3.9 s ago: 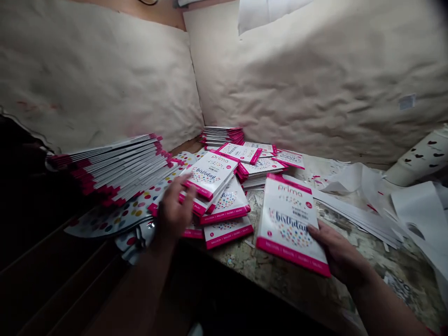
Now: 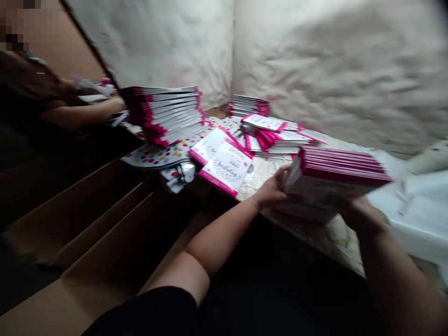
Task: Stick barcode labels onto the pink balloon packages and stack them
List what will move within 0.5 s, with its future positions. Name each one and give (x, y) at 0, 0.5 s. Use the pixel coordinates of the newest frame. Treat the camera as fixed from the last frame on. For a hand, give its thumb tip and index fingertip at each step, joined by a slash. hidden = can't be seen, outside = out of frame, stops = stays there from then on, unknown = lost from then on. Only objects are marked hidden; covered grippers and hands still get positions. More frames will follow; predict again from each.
left hand: (304, 205)/(297, 166) (314, 206)/(301, 170)

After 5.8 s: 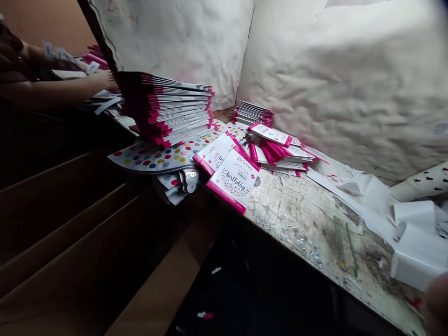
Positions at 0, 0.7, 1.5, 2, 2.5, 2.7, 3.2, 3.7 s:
small stack of pink balloon packages: (231, 173) (225, 181) (233, 181) (235, 212) (246, 217) (247, 203) (264, 184) (271, 185)
single pink balloon package: (270, 134) (270, 134) (270, 134) (268, 131) (266, 203) (268, 199) hidden hidden

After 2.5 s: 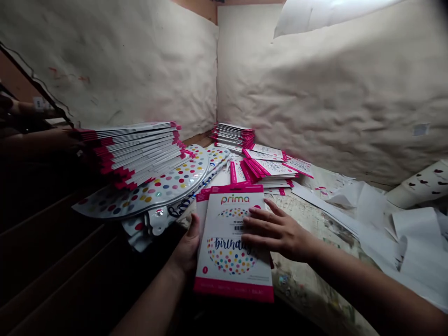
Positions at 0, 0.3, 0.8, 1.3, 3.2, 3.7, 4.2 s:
small stack of pink balloon packages: (233, 246) (234, 230) (249, 207) (258, 206) hidden hidden hidden
left hand: (202, 213)/(226, 214) (221, 232)/(217, 206) (240, 254)/(210, 192) (237, 249)/(226, 213) unknown
right hand: (265, 241)/(244, 238) (275, 218)/(267, 199) (268, 245)/(271, 204) (255, 244)/(253, 225) unknown

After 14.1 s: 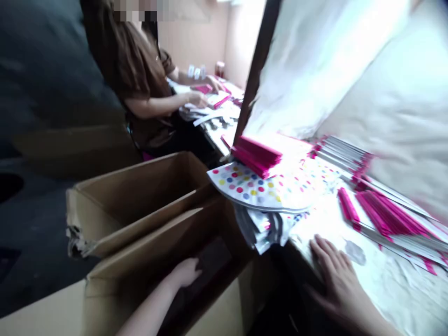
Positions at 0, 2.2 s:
short stack of pink balloon packages: (270, 156) (343, 189)
left hand: (202, 267)/(201, 263) (297, 270)/(290, 258)
right hand: (311, 282)/(312, 245) (408, 191)/(379, 179)

